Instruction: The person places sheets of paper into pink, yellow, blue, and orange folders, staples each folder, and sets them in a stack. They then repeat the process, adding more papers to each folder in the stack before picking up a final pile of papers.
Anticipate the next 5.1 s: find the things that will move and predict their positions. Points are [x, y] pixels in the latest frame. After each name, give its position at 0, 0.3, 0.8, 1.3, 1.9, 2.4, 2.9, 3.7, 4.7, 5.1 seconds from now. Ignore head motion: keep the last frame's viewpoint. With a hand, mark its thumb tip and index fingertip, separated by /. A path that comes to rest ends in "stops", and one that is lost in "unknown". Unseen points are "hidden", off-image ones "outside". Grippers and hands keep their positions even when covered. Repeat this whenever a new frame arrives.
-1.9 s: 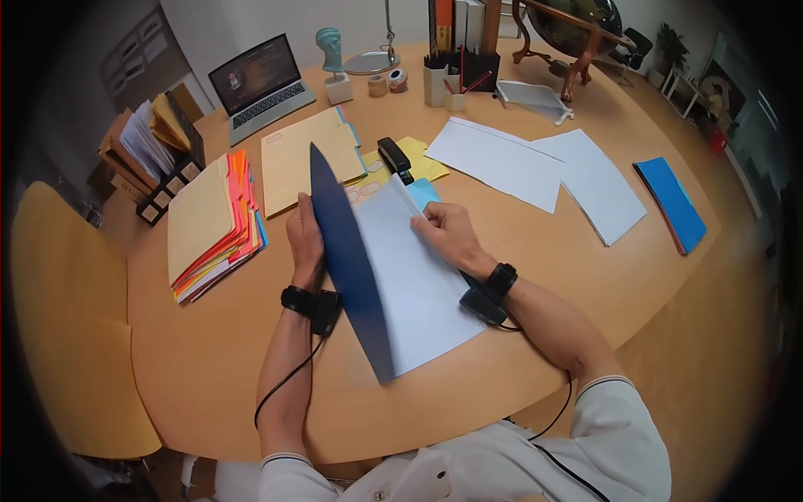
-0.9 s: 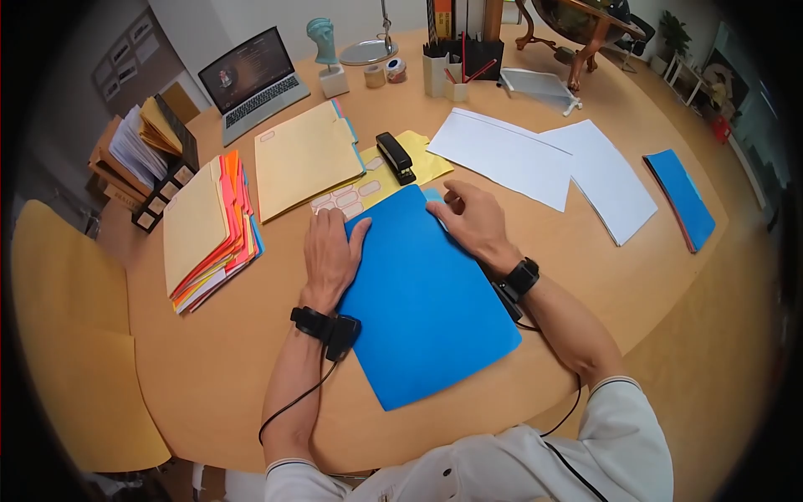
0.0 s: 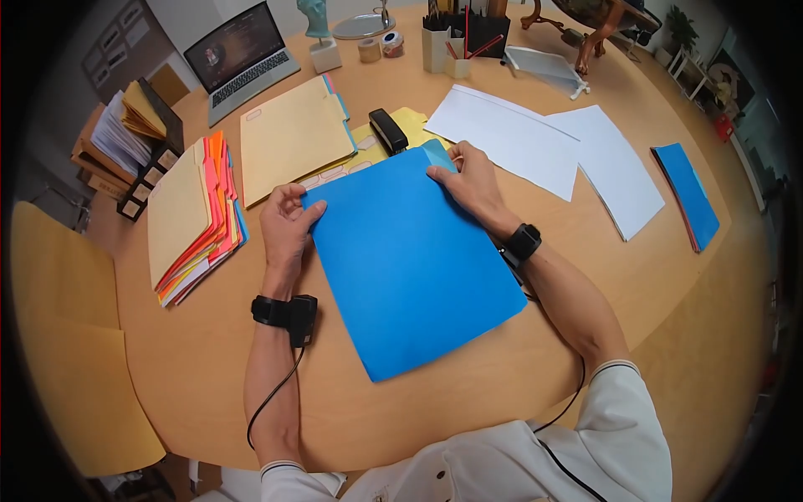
blue file folder: [409, 261] [402, 263] [404, 271] [400, 273] [401, 254] [392, 257] [383, 275] [382, 128] [172, 219] [173, 217]
left hand: [323, 201]/[308, 192] [312, 201]/[306, 195] [316, 203]/[314, 200] [315, 201]/[312, 199] [307, 194]/[304, 193] [304, 194]/[300, 193] [306, 195]/[297, 189] [347, 203]/[353, 211] [162, 257]/[190, 242] [183, 201]/[204, 225]
right hand: [431, 175]/[449, 169] [431, 200]/[447, 165] [465, 243]/[473, 197] [433, 193]/[437, 155] [425, 184]/[437, 140] [421, 186]/[400, 142] [430, 190]/[437, 189] [470, 128]/[465, 142] [455, 140]/[446, 137] [452, 142]/[444, 145]

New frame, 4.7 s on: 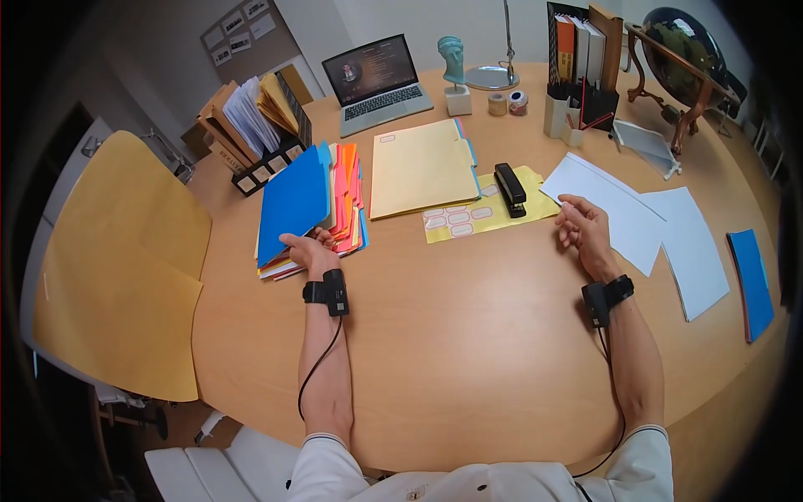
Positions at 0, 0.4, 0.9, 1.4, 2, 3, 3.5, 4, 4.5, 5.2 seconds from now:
pale yellow file folder: [422, 167] [422, 167] [422, 168] [422, 168] [413, 163] [488, 167] [508, 254] [505, 295] [505, 302] [445, 316]
left hand: [278, 235]/[309, 231] [322, 194]/[334, 220] [396, 222]/[394, 214] [394, 220]/[391, 209] [390, 209]/[387, 209] [418, 220]/[416, 198] [415, 205]/[422, 198] [440, 217]/[444, 214] [419, 208]/[435, 218] [377, 205]/[393, 238]
right hand: [566, 204]/[558, 200] [563, 206]/[555, 207] [562, 207]/[555, 209] [562, 207]/[555, 210] [560, 209]/[554, 211] [565, 199]/[552, 210] [559, 226]/[543, 226] [541, 268]/[525, 263] [526, 247]/[517, 240] [598, 224]/[594, 223]

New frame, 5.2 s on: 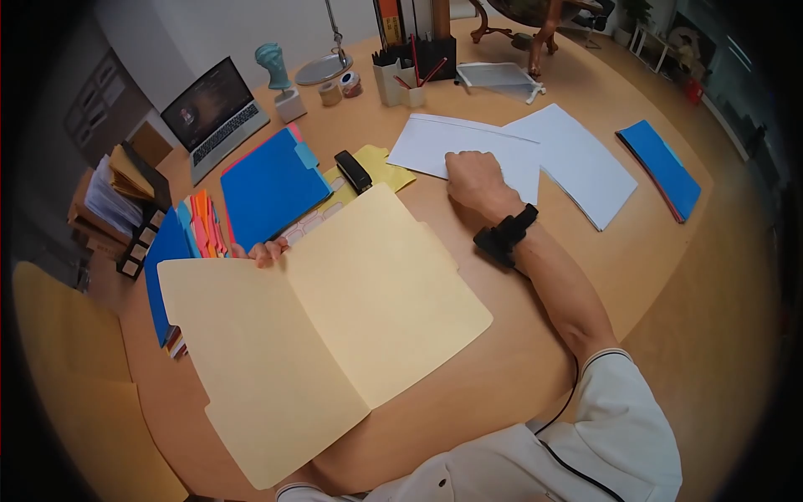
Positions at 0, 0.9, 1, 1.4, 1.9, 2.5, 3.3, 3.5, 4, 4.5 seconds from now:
pale yellow file folder: [333, 329] [328, 337] [329, 337] [304, 350] [327, 338] [324, 337] [401, 302] [400, 303] [390, 302] [385, 286]
white paper sheets: [467, 151] [407, 101] [383, 119] [338, 275] [365, 292] [365, 310] hidden hidden hidden hidden
left hand: [235, 245]/[259, 271] [233, 243]/[263, 271] [233, 242]/[262, 270] [229, 242]/[260, 271] [234, 242]/[264, 270] [274, 233]/[288, 252] [335, 255]/[301, 260] [334, 254]/[299, 262] [319, 243]/[296, 252] [305, 242]/[286, 244]
right hand: [461, 174]/[457, 175] [447, 137]/[449, 130] [426, 141]/[425, 133] [383, 212]/[385, 219] [406, 244]/[415, 246] [397, 266]/[416, 264] [393, 258]/[423, 254] [401, 229]/[413, 238] [401, 228]/[400, 197] [394, 212]/[383, 163]

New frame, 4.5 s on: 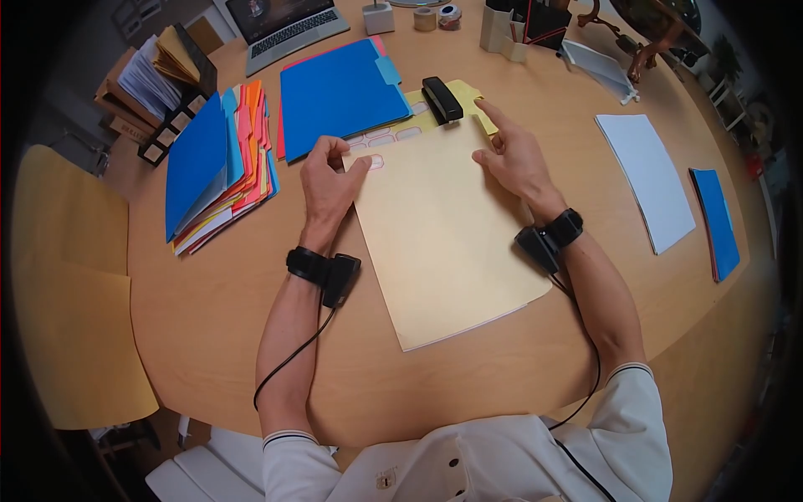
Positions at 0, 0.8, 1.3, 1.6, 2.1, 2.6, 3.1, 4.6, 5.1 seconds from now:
pale yellow file folder: [445, 232] [444, 235] [445, 235] [446, 238] [469, 180] [449, 90] [168, 135] [203, 161] [203, 161]
blue file folder with center tab: [341, 97] [341, 97] [341, 97] [341, 97] [341, 97] [341, 97] [341, 97] [313, 70] [324, 78]
left hand: [370, 159]/[348, 155] [344, 145]/[341, 143] [366, 157]/[362, 152] [376, 168]/[372, 163] [304, 127]/[346, 131] [411, 178]/[408, 187] [201, 156]/[217, 161] [263, 137]/[271, 137] [308, 140]/[292, 130]
right hand: [478, 157]/[481, 103] [481, 157]/[466, 102] [479, 155]/[487, 104] [481, 161]/[492, 143] [535, 128]/[529, 126] [546, 112]/[539, 108] [552, 107]/[531, 109] [543, 110]/[528, 112] [542, 110]/[527, 112]

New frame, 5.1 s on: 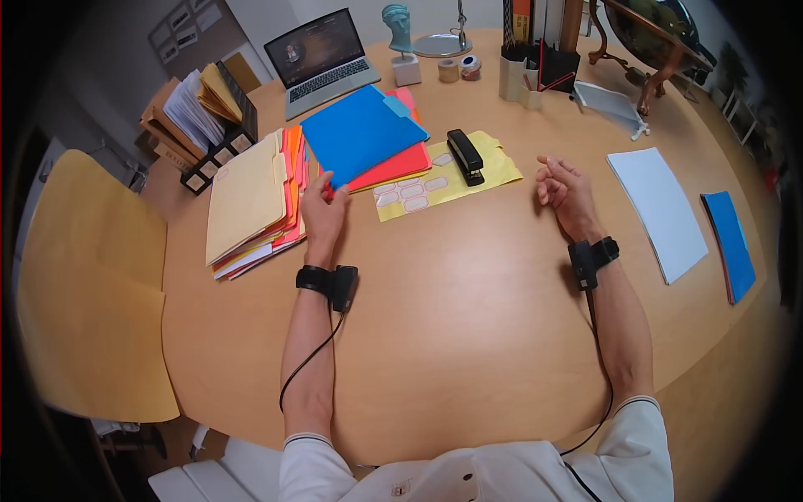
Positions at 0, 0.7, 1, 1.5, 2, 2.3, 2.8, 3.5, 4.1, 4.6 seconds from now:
blue file folder with center tab: [361, 134] [367, 141] [369, 143] [362, 138] [366, 140] [357, 133] [361, 137] [484, 171] [472, 233] [492, 261]
left hand: [345, 186]/[331, 176] [353, 182]/[326, 181] [367, 191]/[341, 186] [335, 189]/[327, 186] [345, 194]/[345, 183] [332, 180]/[324, 175] [319, 179]/[309, 165] [416, 235]/[420, 200] [390, 182]/[374, 161] [419, 207]/[416, 182]
right hand: [552, 157]/[540, 159] [549, 160]/[538, 162] [547, 161]/[537, 163] [547, 163]/[537, 164] [546, 163]/[537, 164] [545, 164]/[537, 164] [544, 163]/[535, 166] [562, 157]/[538, 152] [532, 197]/[520, 193] [517, 196]/[513, 208]

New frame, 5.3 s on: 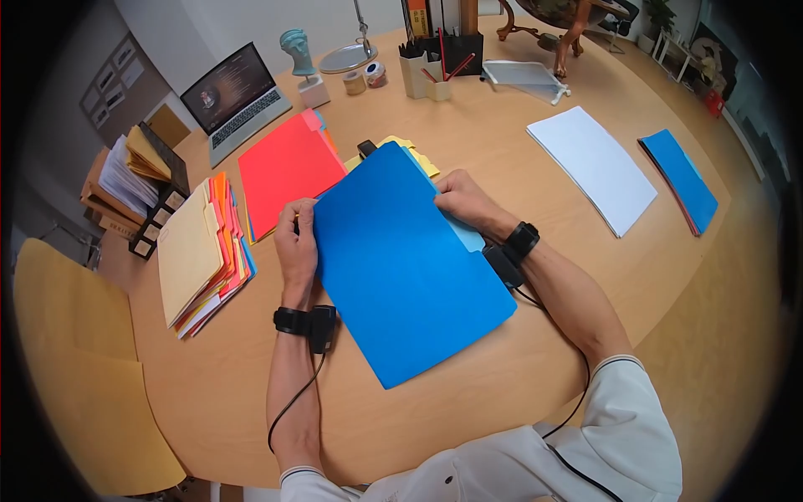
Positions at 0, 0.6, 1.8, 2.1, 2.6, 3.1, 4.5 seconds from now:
blue file folder with center tab: [408, 264] [337, 313] [343, 319] [343, 319] [342, 323] [340, 318] [399, 282]
white paper sheets: [593, 167] [593, 167] [594, 168] [596, 165] [576, 130] [431, 193] hidden
left hand: [307, 204]/[312, 206] [251, 221]/[270, 236] [256, 213]/[282, 241] [256, 213]/[282, 241] [255, 214]/[281, 243] [257, 213]/[285, 242] [299, 212]/[299, 217]
right hand: [422, 203]/[422, 212] [435, 183]/[446, 198] [558, 150]/[569, 151] [563, 143]/[573, 152] [575, 132]/[580, 143] [470, 102]/[455, 117] [418, 216]/[433, 231]

